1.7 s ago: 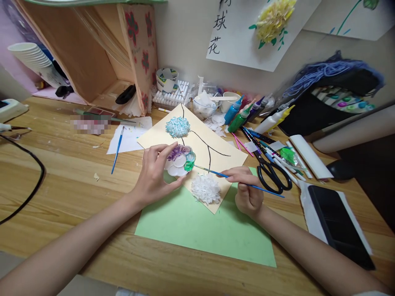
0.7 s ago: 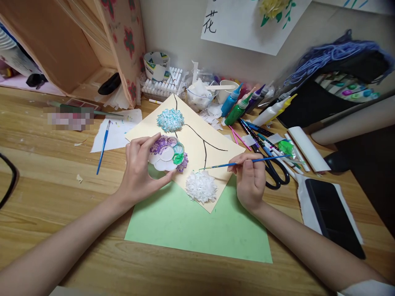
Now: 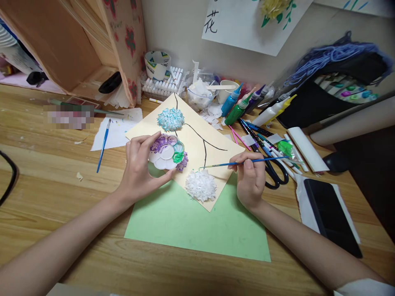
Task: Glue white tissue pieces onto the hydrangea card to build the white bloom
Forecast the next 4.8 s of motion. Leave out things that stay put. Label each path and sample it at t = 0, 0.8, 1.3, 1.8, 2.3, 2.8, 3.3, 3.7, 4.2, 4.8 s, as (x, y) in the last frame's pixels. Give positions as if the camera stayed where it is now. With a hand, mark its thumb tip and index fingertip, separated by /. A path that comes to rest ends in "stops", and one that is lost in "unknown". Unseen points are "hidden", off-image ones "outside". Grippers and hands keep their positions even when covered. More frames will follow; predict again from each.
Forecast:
long thin blue paintbrush: (242, 163) (228, 147) (217, 149) (217, 149) (224, 148) (228, 159) (269, 154) (230, 148) (224, 153) (226, 152)
right hand: (246, 160)/(238, 162) (226, 145)/(219, 156) (217, 145)/(213, 156) (218, 145)/(214, 156) (225, 144)/(218, 153) (219, 160)/(208, 165) (249, 151)/(235, 160) (225, 148)/(218, 161) (218, 156)/(213, 166) (217, 154)/(212, 165)

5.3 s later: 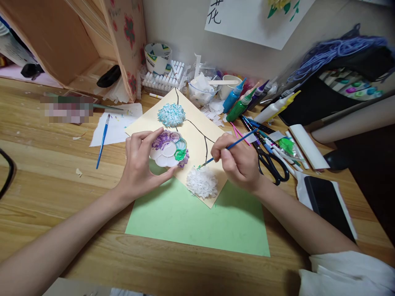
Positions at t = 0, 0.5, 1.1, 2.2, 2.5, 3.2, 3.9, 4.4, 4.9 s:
long thin blue paintbrush: (229, 148) (246, 162) (242, 156) (230, 155) (231, 155) (232, 156) (235, 154) (229, 154) (236, 151)
right hand: (221, 150)/(215, 161) (234, 159)/(220, 166) (229, 156)/(217, 162) (223, 155)/(218, 167) (223, 156)/(218, 167) (222, 157)/(219, 169) (223, 155)/(218, 167) (223, 154)/(218, 165) (225, 153)/(220, 165)

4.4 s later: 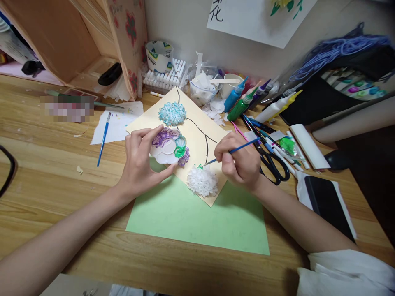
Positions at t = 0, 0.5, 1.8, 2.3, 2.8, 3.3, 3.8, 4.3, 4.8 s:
long thin blue paintbrush: (231, 152) (238, 150) (240, 149) (235, 149) (235, 149) (248, 159) (259, 151) (240, 150) (242, 150)
right hand: (225, 152)/(219, 164) (227, 151)/(221, 163) (234, 147)/(225, 159) (226, 149)/(221, 160) (227, 149)/(221, 161) (237, 156)/(223, 161) (245, 150)/(233, 160) (230, 151)/(224, 162) (230, 151)/(224, 162)

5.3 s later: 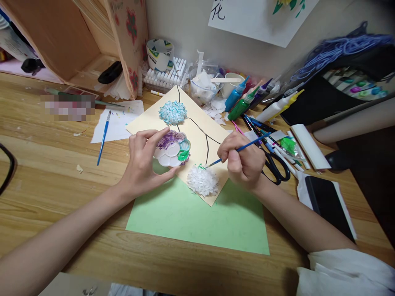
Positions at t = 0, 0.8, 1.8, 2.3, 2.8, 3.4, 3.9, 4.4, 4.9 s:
long thin blue paintbrush: (238, 150) (266, 157) (238, 155) (243, 162) (262, 148) (237, 153) (236, 155) (230, 155) (238, 157)
right hand: (229, 150)/(223, 161) (251, 151)/(236, 158) (226, 155)/(222, 165) (231, 159)/(219, 164) (247, 147)/(235, 158) (223, 156)/(217, 165) (223, 157)/(219, 165) (220, 156)/(214, 165) (224, 157)/(220, 167)

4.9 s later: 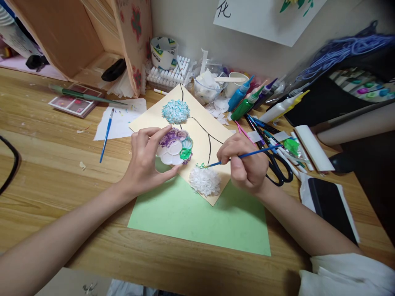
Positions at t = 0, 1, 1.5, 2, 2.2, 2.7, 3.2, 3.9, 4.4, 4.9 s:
long thin blue paintbrush: (243, 156) (251, 160) (246, 163) (246, 158) (246, 156) (244, 158) (240, 160) (244, 159) (245, 163) (269, 158)

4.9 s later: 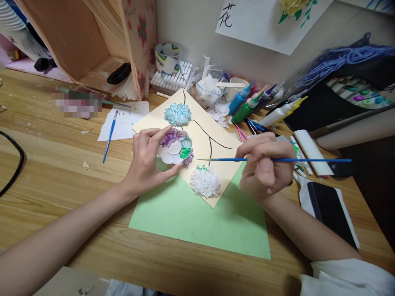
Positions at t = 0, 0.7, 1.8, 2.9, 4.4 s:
small flower-shaped paint palette: (175, 147) (173, 147) (174, 146) (174, 146) (182, 155)
long thin blue paintbrush: (268, 160) (231, 161) (231, 166) (250, 162) (269, 160)
left hand: (179, 162)/(174, 127) (180, 163)/(173, 125) (179, 163)/(172, 125) (179, 163)/(171, 126) (185, 169)/(182, 135)
right hand: (253, 156)/(241, 163) (219, 163)/(218, 168) (218, 165)/(217, 172) (236, 158)/(230, 165) (268, 162)/(259, 157)

